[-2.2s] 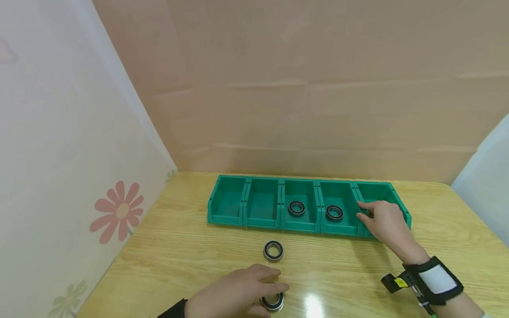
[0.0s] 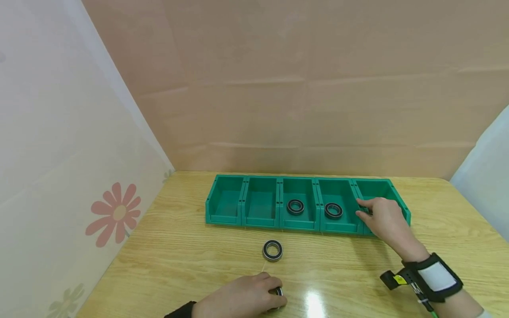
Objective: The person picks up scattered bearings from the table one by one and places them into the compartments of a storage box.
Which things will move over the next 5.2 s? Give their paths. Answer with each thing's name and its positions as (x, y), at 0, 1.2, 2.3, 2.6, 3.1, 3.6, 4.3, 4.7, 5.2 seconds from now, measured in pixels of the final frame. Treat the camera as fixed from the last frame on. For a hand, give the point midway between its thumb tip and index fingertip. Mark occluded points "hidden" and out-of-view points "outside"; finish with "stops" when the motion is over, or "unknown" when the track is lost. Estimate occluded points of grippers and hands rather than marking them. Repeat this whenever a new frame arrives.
black and silver ball bearing: (272, 296) (272, 299) (270, 279) (269, 274) (267, 257) (266, 240) (260, 215) (259, 207) (259, 200)
left hand: outside outside (277, 299) (277, 291) (276, 273) (273, 251) (269, 225) (269, 215) (270, 206)

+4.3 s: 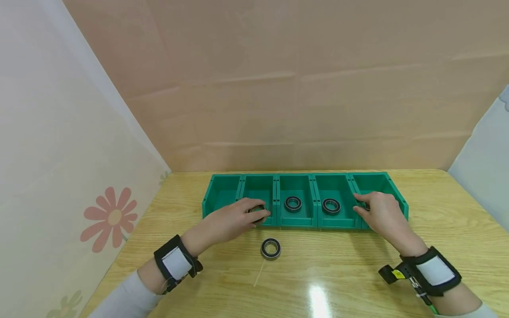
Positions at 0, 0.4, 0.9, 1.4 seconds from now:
black and silver ball bearing: (257, 214) (256, 206) (256, 199) (258, 197)
left hand: (266, 223) (266, 214) (267, 204) (267, 201)

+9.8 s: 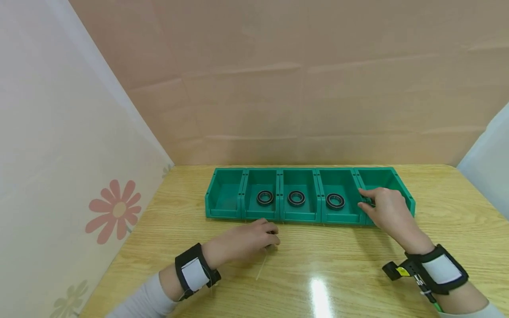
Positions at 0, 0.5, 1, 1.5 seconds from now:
black and silver ball bearing: (269, 238) (265, 224) (264, 220) hidden
left hand: (276, 251) (274, 237) (272, 231) unknown

